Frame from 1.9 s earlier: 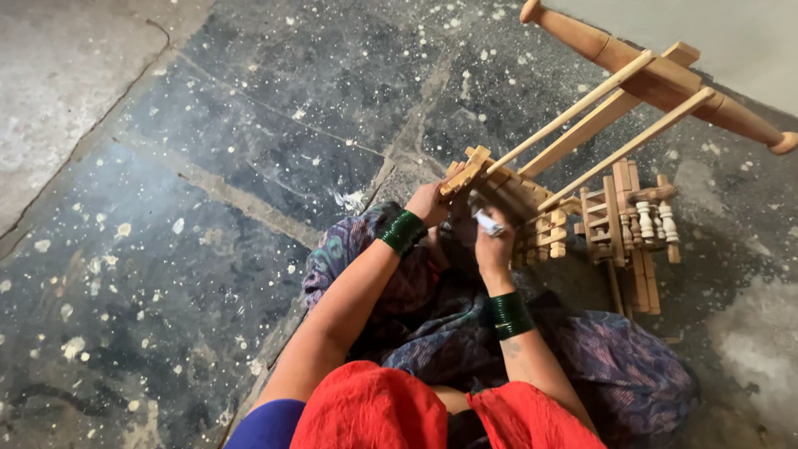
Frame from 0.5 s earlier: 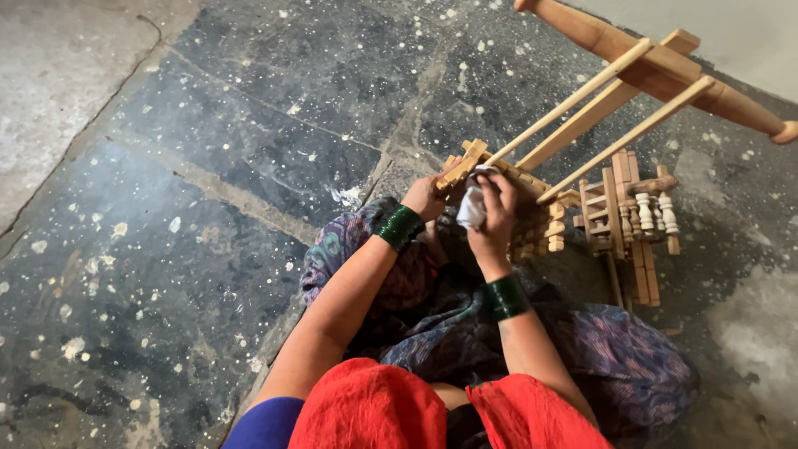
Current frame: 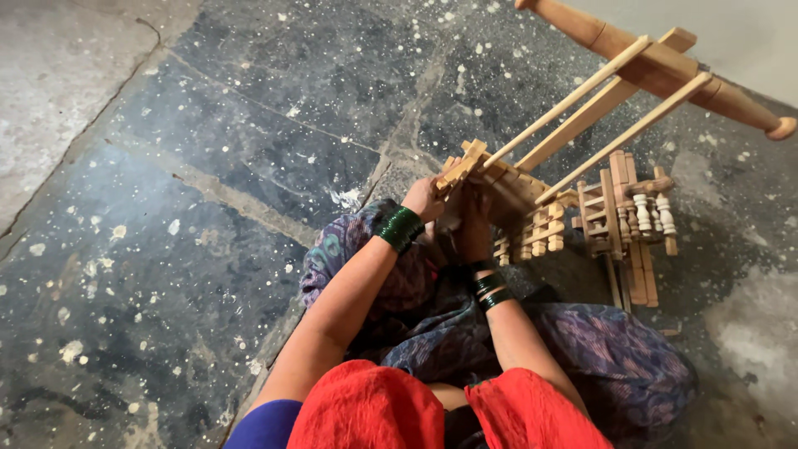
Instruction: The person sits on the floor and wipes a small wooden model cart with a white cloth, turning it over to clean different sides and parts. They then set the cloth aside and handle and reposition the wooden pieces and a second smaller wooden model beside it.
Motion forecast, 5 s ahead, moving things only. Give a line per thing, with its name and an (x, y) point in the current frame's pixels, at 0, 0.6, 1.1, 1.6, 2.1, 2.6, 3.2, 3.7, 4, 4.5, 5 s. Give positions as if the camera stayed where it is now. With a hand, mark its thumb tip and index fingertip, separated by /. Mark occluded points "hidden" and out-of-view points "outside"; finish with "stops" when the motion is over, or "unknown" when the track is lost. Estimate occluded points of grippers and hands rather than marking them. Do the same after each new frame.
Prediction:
white cloth: (468, 203) (479, 199) (458, 225) (474, 176) (496, 227) (482, 229) (474, 229) (435, 224) (451, 213) (527, 247) (559, 235)
left hand: (436, 203)/(457, 170) (444, 202)/(462, 162) (449, 192)/(463, 160) (442, 198)/(463, 160) (444, 197)/(460, 163) (447, 190)/(455, 175) (452, 190)/(460, 158) (461, 180)/(464, 178) (455, 173)/(455, 183) (451, 178)/(455, 185) (444, 176)/(450, 180)
right hand: (442, 221)/(466, 177) (479, 211)/(494, 180) (472, 229)/(467, 195) (442, 209)/(471, 176) (493, 248)/(506, 211) (485, 236)/(501, 204) (478, 224)/(484, 199) (446, 208)/(449, 192) (459, 203)/(465, 195) (551, 254)/(546, 250) (570, 228)/(567, 220)

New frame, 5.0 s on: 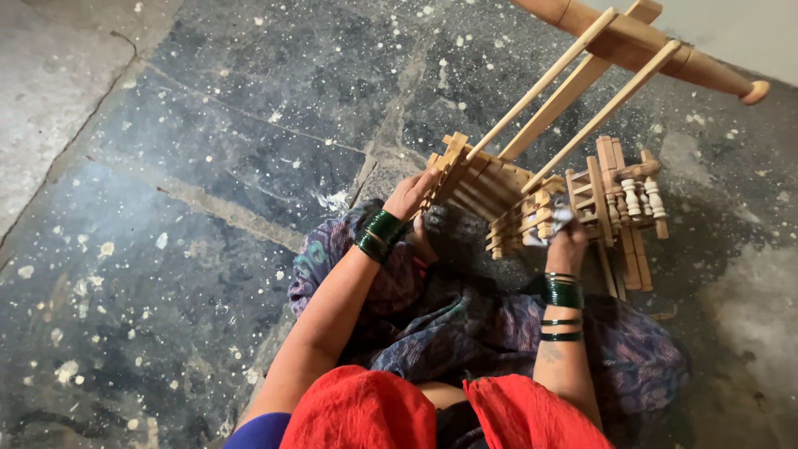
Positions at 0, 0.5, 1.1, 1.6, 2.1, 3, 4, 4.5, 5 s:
large wooden model cart: (524, 138) (526, 138) (563, 144) (562, 140) (562, 141) (529, 150) (533, 148) (529, 149) (527, 148)
white cloth: (551, 224) (559, 172) (567, 185) (552, 185) (533, 175) (474, 212) (593, 125) (520, 170) (543, 110)
left hand: (433, 172)/(439, 176) (434, 174)/(441, 178) (445, 175)/(427, 138) (480, 204)/(478, 159) (476, 198)/(483, 174) (431, 157)/(439, 155) (439, 165)/(446, 168) (438, 163)/(445, 167) (476, 197)/(453, 145)
right hand: (562, 217)/(559, 209) (571, 176)/(564, 172) (564, 191)/(568, 185) (535, 187)/(552, 181) (517, 172)/(535, 169) (484, 213)/(489, 192) (584, 125)/(602, 101) (508, 176)/(522, 142) (542, 76)/(560, 78)

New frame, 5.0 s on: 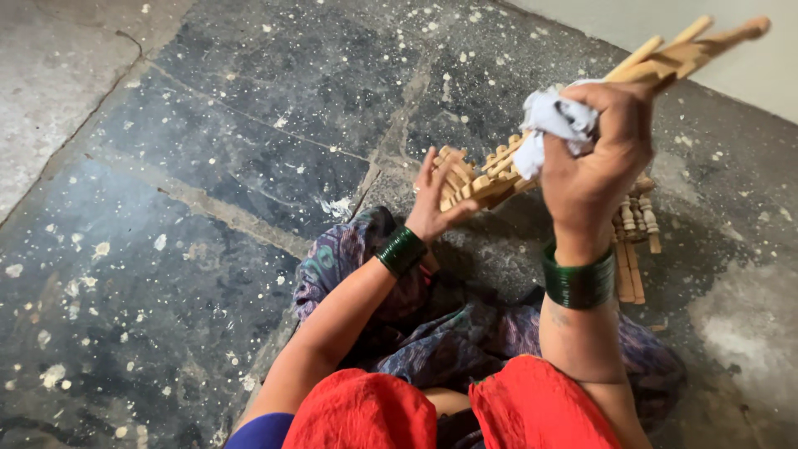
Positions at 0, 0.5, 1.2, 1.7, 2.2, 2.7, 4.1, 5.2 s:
white cloth: (552, 126) (503, 147) (691, 75) (691, 62) (700, 73) (690, 73) (544, 134) (539, 134)
left hand: (476, 208)/(455, 157) (466, 197)/(467, 161) (455, 190)/(464, 158) (447, 189)/(459, 159) (449, 186)/(442, 164) (444, 186)/(446, 155) stops
right hand: (553, 94)/(569, 96) (528, 138)/(516, 114) (712, 74)/(696, 64) (669, 78)/(688, 50) (686, 77)/(711, 64) (688, 79)/(709, 62) (542, 134)/(547, 111) (539, 122)/(550, 109)

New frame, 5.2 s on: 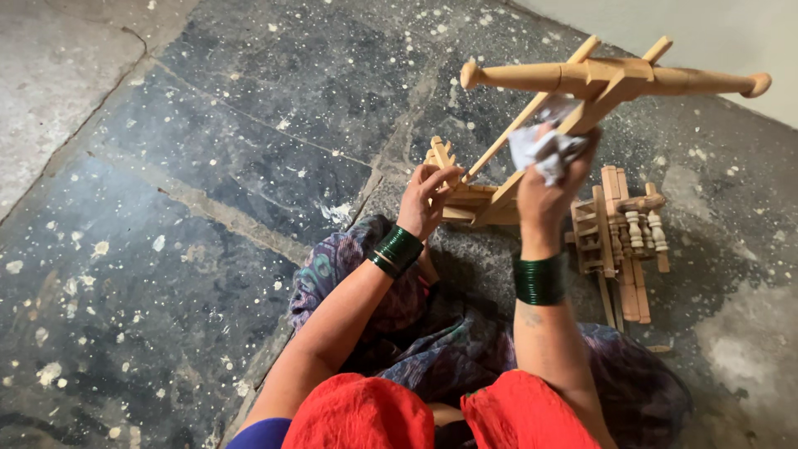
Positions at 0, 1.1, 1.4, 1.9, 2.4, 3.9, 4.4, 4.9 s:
large wooden model cart: (521, 172) (522, 169) (521, 169) (524, 167) (523, 158) (516, 156) (511, 168) (514, 172)
white cloth: (546, 146) (565, 137) (534, 158) (535, 170) (533, 164) (526, 163) (527, 167) (523, 173)
left hand: (447, 190)/(458, 171) (444, 192)/(457, 172) (446, 190)/(458, 169) (445, 187)/(453, 157) (451, 188)/(434, 168) (484, 303)/(474, 295) (429, 219)/(406, 190) (433, 209)/(427, 193)
right hand: (547, 133)/(559, 121) (587, 130)/(585, 110) (537, 160)/(541, 152) (529, 176)/(541, 161) (528, 160)/(543, 143) (524, 161)/(538, 143) (523, 175)/(539, 155) (522, 177)/(536, 164)

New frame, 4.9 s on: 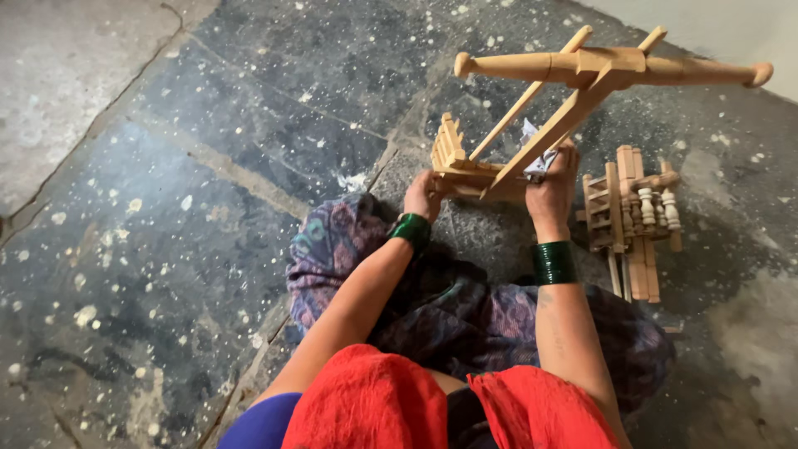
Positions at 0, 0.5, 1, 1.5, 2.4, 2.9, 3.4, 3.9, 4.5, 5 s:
large wooden model cart: (529, 152) (541, 159) (543, 147) (543, 147) (554, 138) (556, 139) (555, 142) (561, 148) (565, 143) (565, 139)
white cloth: (537, 152) (567, 167) (587, 210) (540, 212) (511, 172) (520, 191) (477, 164) (488, 163) (482, 142) (546, 165)
left hand: (447, 189)/(441, 173) (462, 210)/(462, 186) (469, 195)/(472, 166) (475, 196)/(470, 159) (482, 195)/(475, 157) (482, 194)/(475, 158) (478, 191)/(480, 169) (480, 200)/(478, 174) (480, 199)/(480, 178) (478, 201)/(476, 166)
right hand: (536, 155)/(551, 143) (567, 173)/(571, 154) (587, 219)/(607, 201) (542, 214)/(549, 200) (513, 164)/(537, 131) (518, 190)/(540, 179) (469, 169)/(465, 157) (487, 158)/(481, 148) (490, 157)/(477, 152) (553, 194)/(558, 164)

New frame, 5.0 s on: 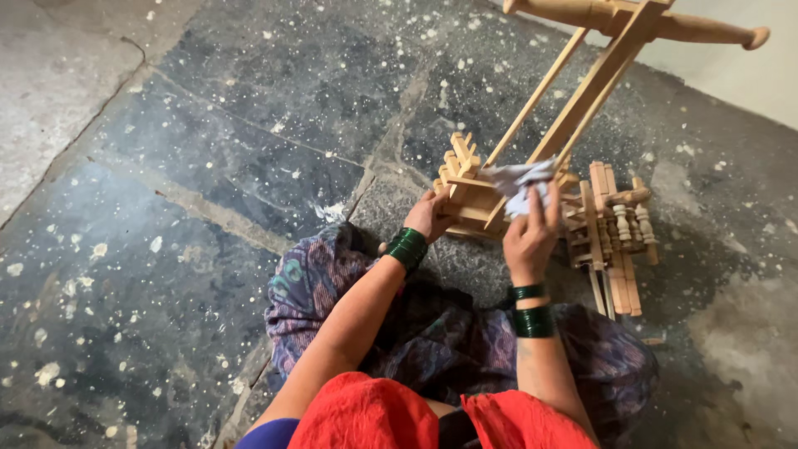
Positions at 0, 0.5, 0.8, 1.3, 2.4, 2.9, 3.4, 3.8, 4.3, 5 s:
large wooden model cart: (539, 156) (532, 162) (532, 163) (533, 161) (541, 164) (541, 162) (539, 164) (533, 165) (527, 178) (478, 158)
white cloth: (522, 185) (579, 185) (524, 220) (512, 224) (469, 200) (482, 222) (508, 205) (493, 211) (506, 212) hidden
right hand: (531, 212)/(534, 184) (569, 215)/(582, 186) (527, 238)/(524, 219) (507, 224)/(514, 213) (461, 222)/(453, 211) (485, 242)/(477, 240) (527, 210)/(542, 199) (494, 212)/(531, 198) (507, 217)/(521, 210) (463, 192)/(463, 175)

